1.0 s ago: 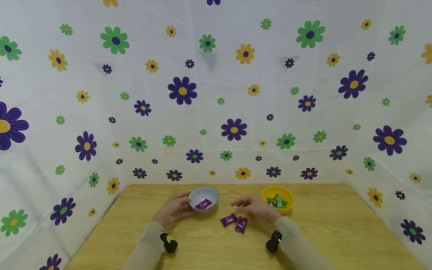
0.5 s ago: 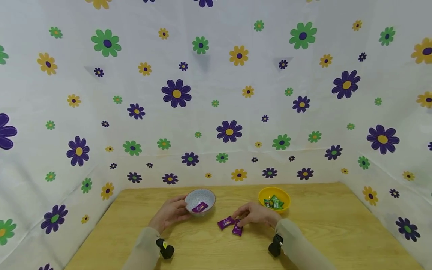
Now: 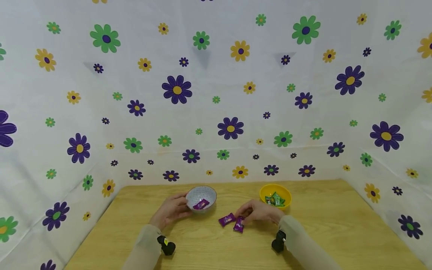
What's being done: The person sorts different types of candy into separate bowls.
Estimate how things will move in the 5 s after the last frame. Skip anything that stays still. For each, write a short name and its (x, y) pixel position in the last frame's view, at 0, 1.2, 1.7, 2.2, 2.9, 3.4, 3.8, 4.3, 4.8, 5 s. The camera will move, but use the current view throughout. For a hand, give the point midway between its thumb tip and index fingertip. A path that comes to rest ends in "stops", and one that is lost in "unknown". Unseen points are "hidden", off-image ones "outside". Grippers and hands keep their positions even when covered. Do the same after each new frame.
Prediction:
purple wrapped candy: (239, 224) (239, 224) (238, 221) (236, 216) (224, 207) (214, 200) (208, 200) (198, 201) stops
right hand: (230, 213) (232, 217) (231, 216) (229, 211) (217, 204) (208, 197) (202, 197) (201, 195) (207, 196) (211, 198)

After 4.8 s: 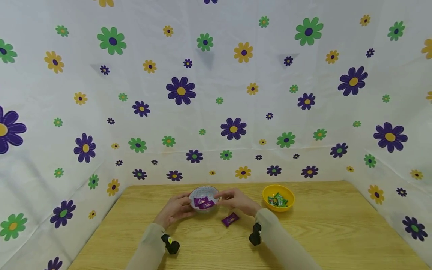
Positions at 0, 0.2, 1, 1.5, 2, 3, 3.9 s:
purple wrapped candy: (230, 220) (230, 220) (229, 219) (229, 219) (230, 219) (224, 203) (211, 193)
right hand: (210, 196) (214, 198) (223, 210) (224, 213) (223, 213) (218, 201) (205, 190)

